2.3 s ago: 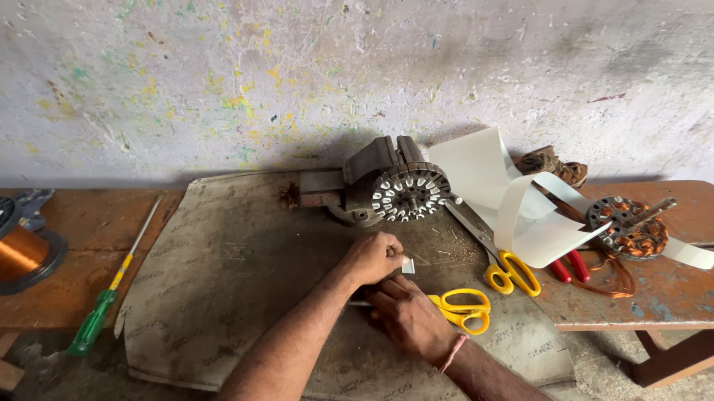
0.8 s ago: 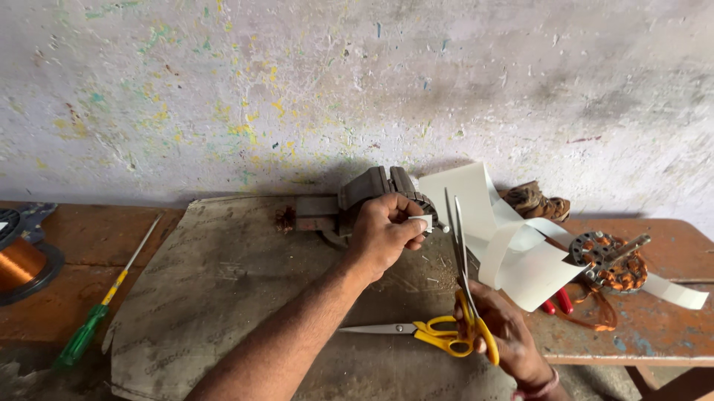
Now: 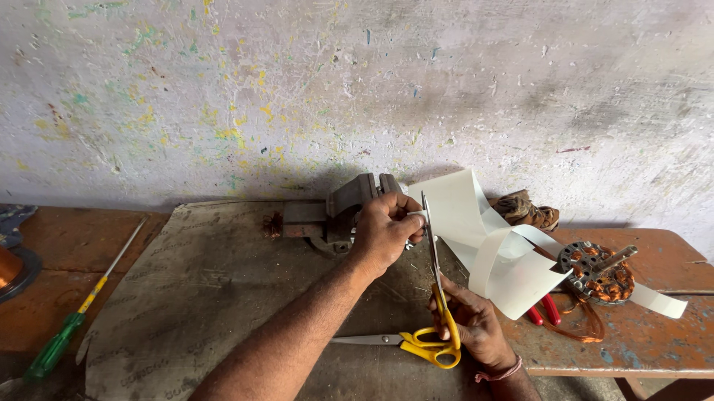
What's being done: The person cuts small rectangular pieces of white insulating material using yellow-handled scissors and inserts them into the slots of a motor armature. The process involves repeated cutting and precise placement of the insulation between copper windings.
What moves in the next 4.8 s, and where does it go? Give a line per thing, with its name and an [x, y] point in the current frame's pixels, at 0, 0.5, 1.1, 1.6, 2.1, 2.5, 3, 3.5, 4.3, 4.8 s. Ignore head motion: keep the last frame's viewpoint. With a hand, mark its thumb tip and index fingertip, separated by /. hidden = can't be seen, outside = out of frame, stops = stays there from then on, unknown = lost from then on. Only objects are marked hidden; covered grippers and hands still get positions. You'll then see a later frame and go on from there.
large yellow-handled scissors: [436, 278] [437, 278] [460, 279] [469, 305] stops
small white insulation piece: [419, 217] [417, 217] [400, 230] [389, 264] [384, 270] [381, 279] [373, 282] [361, 265] [373, 223] hidden
left hand: [420, 217]/[418, 214] [419, 219]/[419, 217] [398, 231]/[390, 232] [384, 262]/[380, 244] [379, 270]/[379, 264] [374, 281]/[372, 276] [365, 282]/[360, 284] [365, 267]/[359, 271] [328, 220]/[326, 223] [335, 237]/[333, 238]
right hand: [445, 322]/[439, 277] [445, 322]/[439, 278] [458, 328]/[462, 287] [483, 342]/[491, 338] [421, 305]/[422, 296] [381, 289]/[382, 286] [378, 286]/[377, 285] [361, 281]/[358, 263] [372, 228]/[378, 221] [365, 212]/[367, 215]

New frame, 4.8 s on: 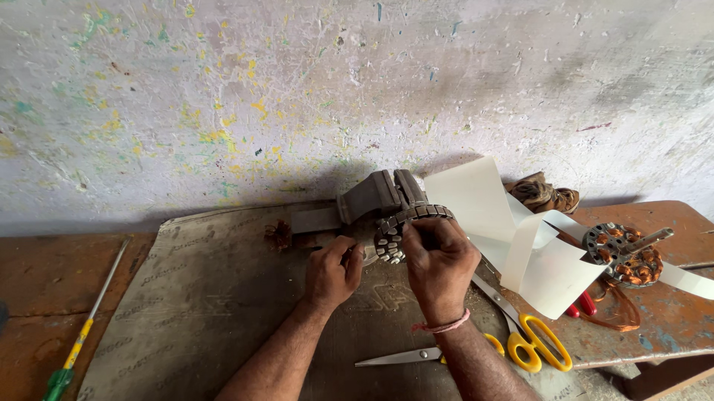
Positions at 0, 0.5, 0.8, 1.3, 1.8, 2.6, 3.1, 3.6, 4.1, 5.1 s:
left hand: [359, 247]/[356, 248] [361, 246]/[355, 249] [360, 244]/[356, 247] [357, 240]/[353, 244] [355, 240]/[352, 242] [353, 241]/[349, 243] [371, 216]/[372, 208] [404, 213]/[413, 213] stops
right hand: [408, 225]/[411, 229] [410, 221]/[409, 226] [407, 225]/[409, 230] [406, 227]/[408, 229] [402, 225]/[413, 232] [410, 235]/[409, 233] [420, 231]/[441, 209] [413, 227]/[430, 205] stops

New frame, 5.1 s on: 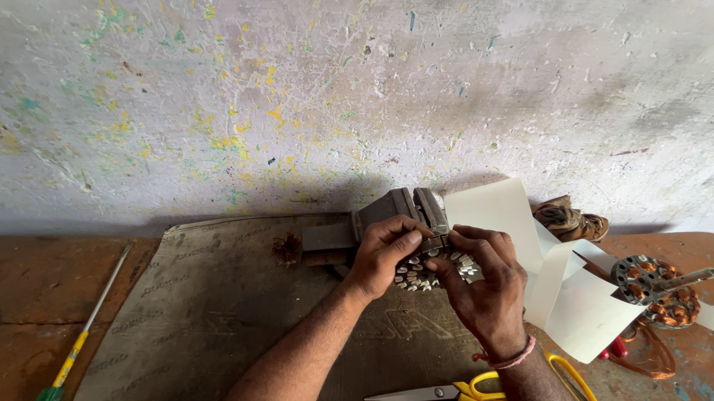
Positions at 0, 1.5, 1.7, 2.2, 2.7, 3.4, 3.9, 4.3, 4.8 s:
left hand: [417, 236]/[426, 238] [429, 240]/[428, 244] [425, 235]/[427, 243] [426, 237]/[427, 240] [428, 235]/[428, 238] [420, 245]/[424, 245] [431, 269]/[426, 244] [423, 250]/[430, 241] [432, 265]/[429, 246]
right hand: [432, 261]/[452, 239] [435, 261]/[453, 241] [435, 261]/[453, 241] [437, 261]/[453, 243] [438, 258]/[453, 241] [446, 268]/[455, 240] [455, 264]/[456, 241] stops

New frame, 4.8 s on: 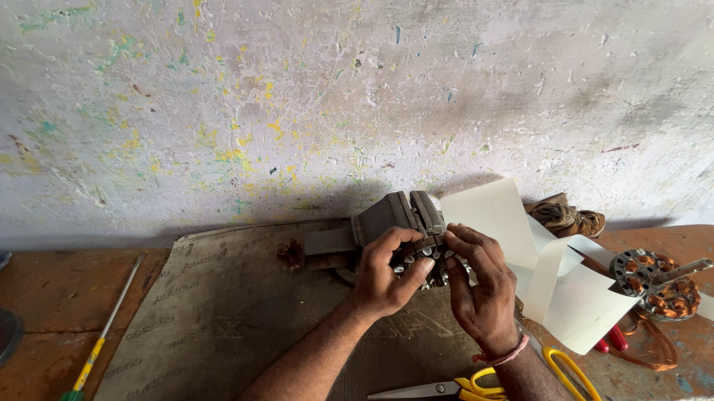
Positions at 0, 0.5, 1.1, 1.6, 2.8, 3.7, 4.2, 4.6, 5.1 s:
small yellow-handled scissors: [453, 388] [453, 388] [453, 388] [453, 388] [453, 388] [453, 388] [453, 388] [459, 393] [477, 368]
long white insulation strip: [577, 242] [577, 242] [577, 242] [577, 242] [577, 242] [578, 256] [550, 250] [548, 252] [579, 258]
left hand: [424, 260]/[422, 243] [423, 258]/[421, 248] [426, 255]/[418, 248] [427, 258]/[421, 244] [424, 249]/[415, 247] [448, 363]/[444, 338] [442, 331]/[441, 331] [428, 316]/[424, 314] [450, 317]/[447, 311]
right hand: [449, 257]/[445, 236] [451, 260]/[447, 238] [449, 260]/[444, 238] [452, 259]/[446, 237] [457, 259]/[450, 238] [536, 306]/[539, 306] [488, 315]/[480, 320] [519, 398]/[493, 391] [510, 398]/[495, 377]

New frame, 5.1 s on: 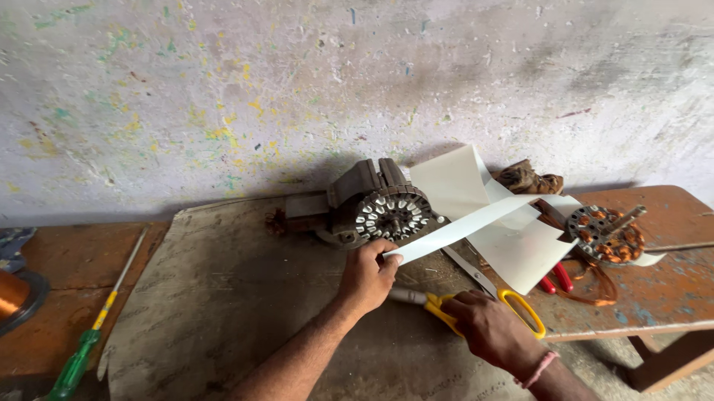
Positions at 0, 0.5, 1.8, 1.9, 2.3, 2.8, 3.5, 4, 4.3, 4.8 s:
large yellow-handled scissors: [488, 286] [488, 286] [467, 293] [459, 277] [438, 248] [437, 249] [437, 250] [437, 250] [455, 254] [462, 293]
small yellow-handled scissors: [426, 301] [344, 286] [333, 288] stops
long white insulation strip: [513, 203] [529, 197] [486, 162] [491, 167] [500, 168] [501, 169] [503, 167] [509, 189] stops
small white insulation piece: hidden hidden hidden hidden hidden hidden hidden [417, 179] [407, 220] [396, 284]
left hand: [400, 256]/[399, 252] [432, 250]/[430, 249] [412, 173]/[414, 176] [413, 173]/[413, 178] [415, 175]/[416, 178] [416, 175]/[415, 178] [417, 175]/[416, 179] [417, 176]/[415, 182] [409, 232]/[404, 229] [392, 284]/[395, 283]
right hand: [451, 322]/[440, 306] [382, 314]/[376, 301] [483, 350]/[467, 303] [477, 332]/[459, 284] [448, 291]/[443, 251] [449, 291]/[441, 253] [450, 291]/[440, 253] [447, 292]/[439, 254] [453, 293]/[458, 259] [466, 321]/[470, 318]

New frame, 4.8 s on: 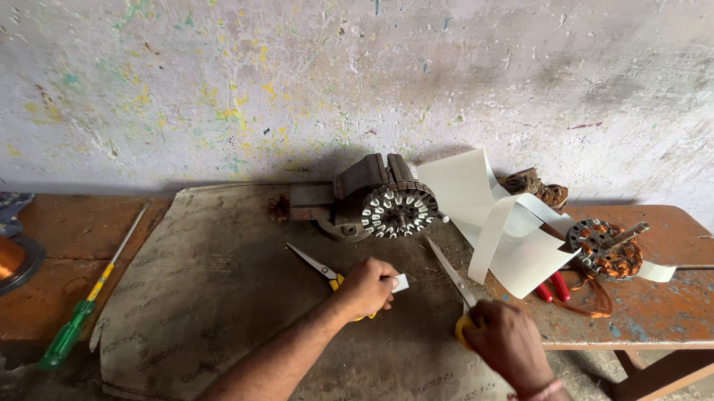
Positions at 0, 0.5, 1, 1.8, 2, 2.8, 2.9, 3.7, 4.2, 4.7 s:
large yellow-handled scissors: [465, 296] [464, 271] stops
small yellow-handled scissors: [334, 278] [334, 278] [334, 278] [334, 278] [334, 278] [334, 278] [334, 278] [334, 278] [334, 278] [294, 283]
small white insulation piece: [399, 283] [411, 293] [407, 294] [406, 296] [406, 296] [409, 295] stops
left hand: [396, 282]/[399, 282] [406, 287]/[406, 281] [390, 297]/[391, 286] [400, 291]/[395, 283] [397, 292]/[396, 285] [396, 290]/[399, 288] [396, 290]/[399, 288] [396, 291]/[400, 294] [388, 302]/[396, 298] [402, 310]/[405, 293]
right hand: [468, 325]/[472, 322] [435, 285]/[433, 285] [411, 292]/[411, 283] [412, 292]/[410, 285] [413, 293]/[411, 286] [417, 292]/[413, 289] [417, 293]/[412, 289] [425, 299]/[416, 297] [428, 303]/[425, 297] [278, 270]/[296, 257]

